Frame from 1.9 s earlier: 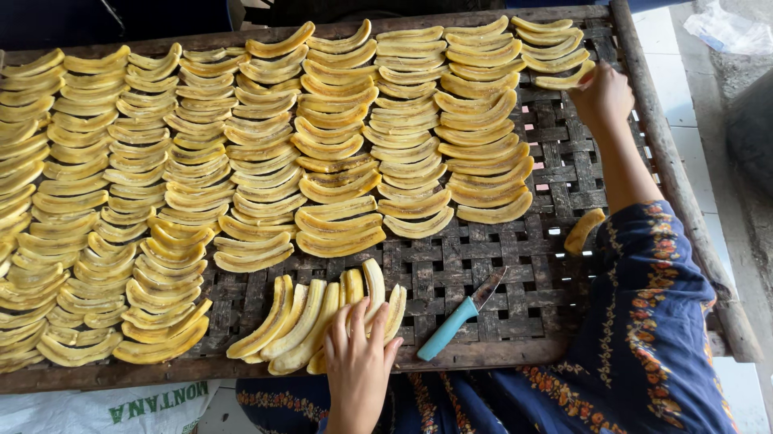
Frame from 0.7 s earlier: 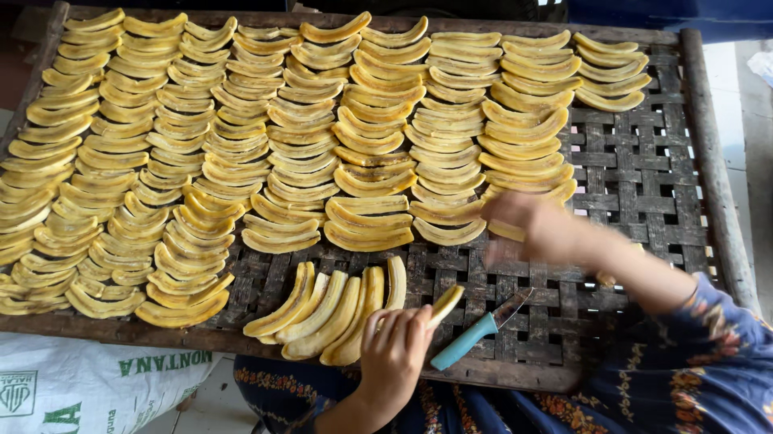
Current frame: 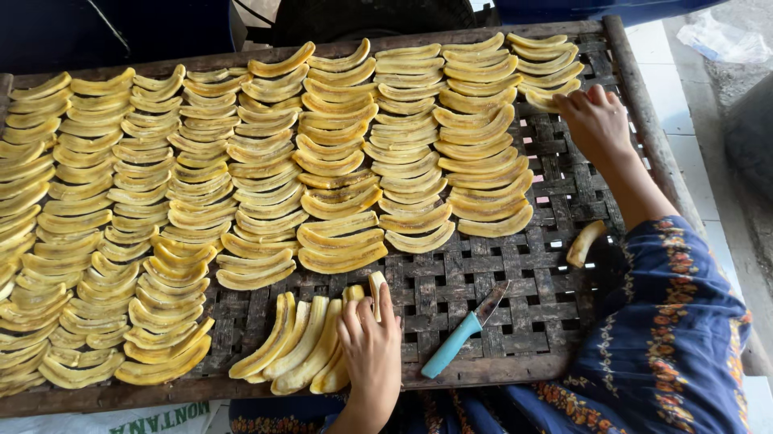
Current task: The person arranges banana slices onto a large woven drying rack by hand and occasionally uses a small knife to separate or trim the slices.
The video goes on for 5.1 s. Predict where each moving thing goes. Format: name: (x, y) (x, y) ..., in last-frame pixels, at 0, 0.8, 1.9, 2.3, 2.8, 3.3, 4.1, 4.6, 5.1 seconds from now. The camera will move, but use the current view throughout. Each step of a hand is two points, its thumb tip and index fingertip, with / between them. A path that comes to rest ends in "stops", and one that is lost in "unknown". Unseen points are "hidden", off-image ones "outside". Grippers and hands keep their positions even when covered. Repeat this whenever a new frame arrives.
banana slice: (548, 102) (517, 99) stops
banana slice: (379, 295) (404, 305) (529, 117) (528, 116) (525, 111) (528, 107) (521, 112) (515, 117) (515, 117)
left hand: (399, 321)/(378, 282) (416, 307)/(400, 297) (414, 317)/(404, 301) (414, 318)/(405, 304) (413, 318)/(406, 305) (416, 320)/(410, 305) stops
right hand: (569, 109)/(557, 95) (440, 303)/(419, 285) (546, 112)/(574, 99) (539, 121)/(546, 111) (532, 118)/(538, 108) (558, 110)/(566, 104) (536, 131)/(520, 105) (454, 274)/(426, 254) (443, 272)/(413, 251)

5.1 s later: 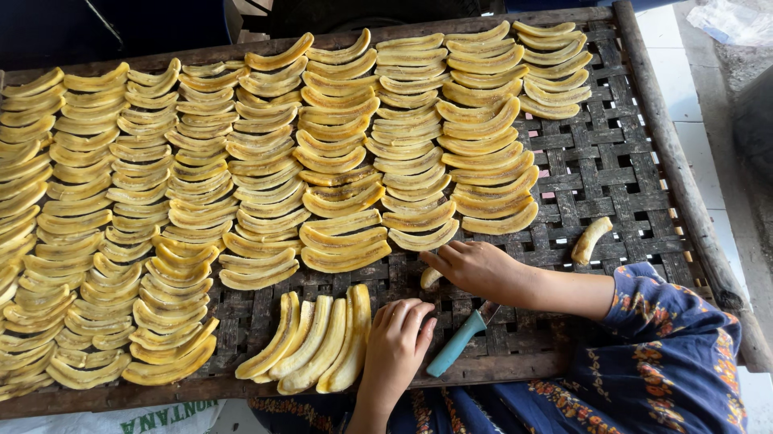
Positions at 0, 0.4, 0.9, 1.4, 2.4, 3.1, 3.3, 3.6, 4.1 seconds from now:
broken banana slice: (431, 276) (430, 277) (437, 285) (437, 292) (450, 304) (461, 299) stops
left hand: (435, 320)/(429, 307) (435, 320)/(428, 306) (436, 322)/(430, 307) (436, 325)/(429, 308) (445, 320)/(434, 299) (453, 323)/(441, 295) stops
right hand: (456, 272)/(426, 250) (456, 275)/(428, 255) (452, 277)/(437, 262) (466, 294)/(442, 273) (459, 313)/(448, 291) (493, 300)/(460, 280) (483, 291)/(469, 279) (479, 292)/(470, 283) (486, 283)/(472, 273)

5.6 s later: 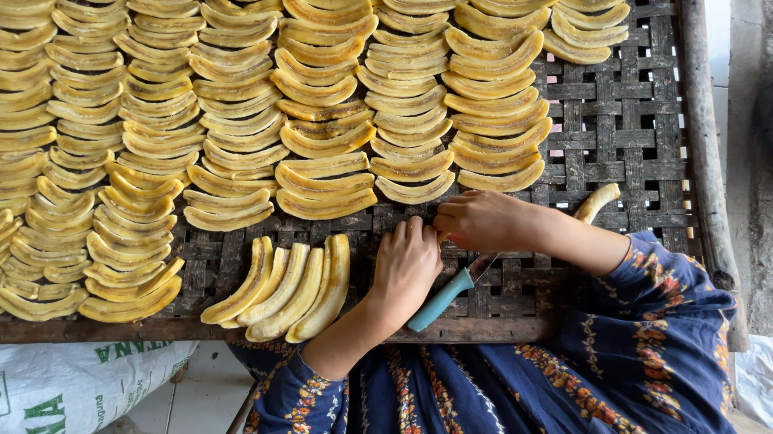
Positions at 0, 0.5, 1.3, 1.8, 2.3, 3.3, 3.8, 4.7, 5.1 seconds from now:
broken banana slice: (438, 235) hidden hidden (421, 240) (410, 246) (555, 39) (559, 49) stops
small banana piece: hidden hidden (599, 44) (590, 52) (616, 56) (579, 50) (584, 57) (592, 41) (589, 62)
banana slice: (331, 289) (331, 289) (331, 289) (331, 289) (331, 289) (331, 289) (331, 289) (354, 266) (362, 261)
left hand: (432, 252)/(423, 240) (424, 246)/(425, 230) (414, 235)/(422, 222) (405, 225)/(402, 208) (424, 237)/(408, 212) (348, 273)/(320, 233) (354, 258)/(321, 225) (365, 268)/(342, 242) (375, 264)/(359, 242)
right hand: (454, 238)/(447, 229) (532, 115)/(526, 106) (597, 35)/(626, 31) (554, 61)/(568, 55) (435, 234)/(424, 210) (567, 40)/(599, 30) (576, 67)/(580, 47) (602, 32)/(609, 34) (594, 50)/(601, 50)

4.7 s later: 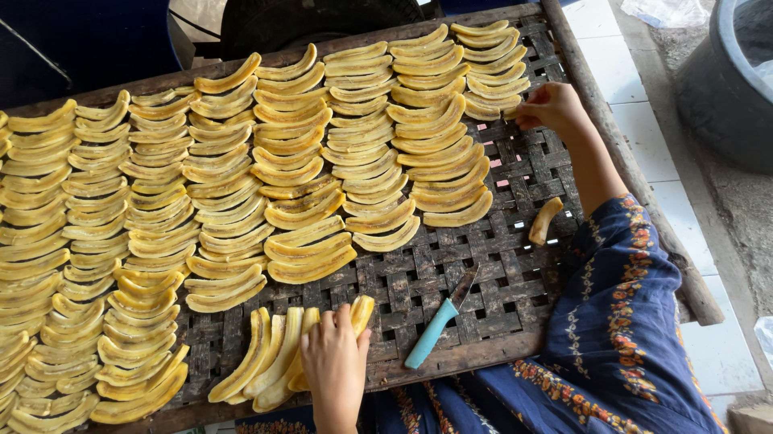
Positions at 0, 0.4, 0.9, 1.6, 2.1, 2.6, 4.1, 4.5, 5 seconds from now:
banana slice: (248, 362) (248, 362) (241, 362) (251, 332) (437, 214) (498, 129) (503, 120) stops
banana slice: (268, 353) (268, 353) (268, 353) (268, 353) (270, 348) (272, 343) (404, 206) (502, 136) (512, 133)
banana slice: (283, 358) (283, 358) (283, 358) (283, 358) (283, 358) (283, 358) (294, 299) (284, 318) (319, 305)
left hand: (368, 331)/(344, 310) (376, 323)/(358, 305) (305, 389)/(272, 358) (270, 340)/(250, 332) (323, 331)/(291, 299) (269, 374)/(254, 362) (315, 309)/(296, 286) (285, 332)/(270, 311) (321, 314)/(332, 299)
right hand: (522, 104)/(529, 105) (521, 117)/(527, 116) (519, 121)/(520, 110) (412, 316)/(377, 288) (451, 213)/(437, 205) (521, 133)/(513, 113) (444, 201)/(428, 191) (525, 142)/(507, 122) (476, 186)/(464, 164)

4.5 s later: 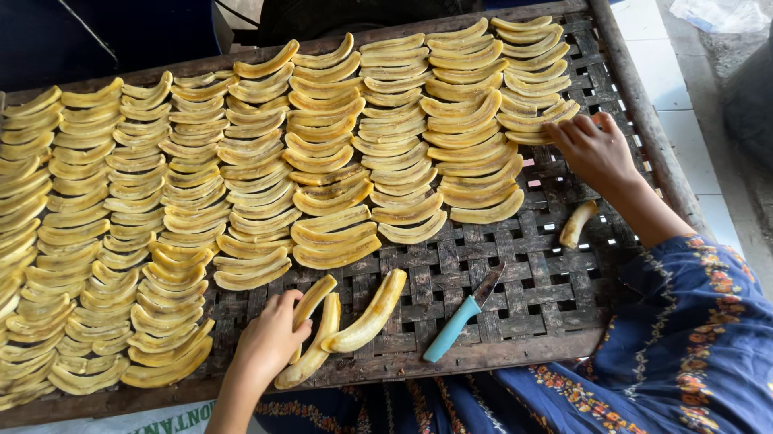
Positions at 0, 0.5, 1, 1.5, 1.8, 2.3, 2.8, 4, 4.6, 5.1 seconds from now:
banana slice: (309, 307) (344, 298) (469, 303) (571, 147) (565, 153) stops
banana slice: (373, 316) (373, 316) (373, 316) (386, 301) (390, 301) (406, 300) (402, 306) (586, 169) (581, 165) (580, 171)
banana slice: (318, 347) (318, 347) (318, 347) (318, 347) (318, 347) (318, 347) (315, 349) (368, 259) (371, 268) (372, 261)
banana slice: hidden hidden hidden hidden hidden hidden (387, 335) (419, 333) stops
left hand: (309, 320)/(296, 299) (345, 307)/(356, 293) (432, 317)/(440, 290) (386, 334)/(370, 296) (388, 330)/(374, 302) (400, 323)/(389, 301) (386, 338)/(361, 303) (362, 253)/(379, 250) stops
right hand: (564, 141)/(546, 120) (509, 186)/(498, 163) (484, 292)/(455, 282) (572, 153)/(568, 150) (570, 155)/(576, 148) (527, 213)/(522, 196) (425, 318)/(393, 305) (588, 163)/(580, 154) (599, 159)/(592, 162) (605, 158)/(642, 120)

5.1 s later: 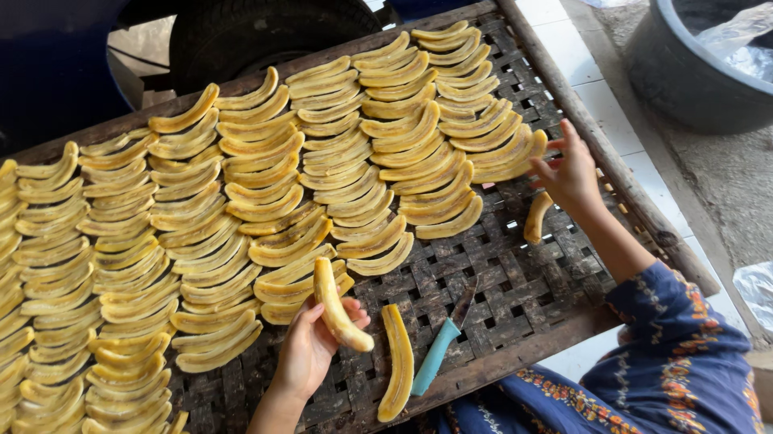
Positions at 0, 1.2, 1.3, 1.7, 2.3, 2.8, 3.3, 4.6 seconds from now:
banana slice: (336, 309) (316, 292) (319, 292) (305, 292) (323, 308) (338, 314) (358, 309) (185, 408)
banana slice: hidden (337, 269) (342, 262) (419, 239) (465, 243) (457, 243) (465, 245) (465, 245)
left hand: (319, 303)/(340, 289) (345, 298)/(347, 285) (347, 298)/(349, 286) (307, 290)/(309, 274) (305, 301)/(315, 289) (314, 307)/(311, 280) (334, 309)/(333, 285) (160, 409)/(144, 398)
right hand: (532, 160)/(555, 122) (358, 308)/(343, 263) (360, 301)/(343, 251) (413, 250)/(403, 242) (476, 237)/(466, 223) (474, 261)/(455, 234) (443, 299)/(417, 265) (245, 392)/(187, 412)

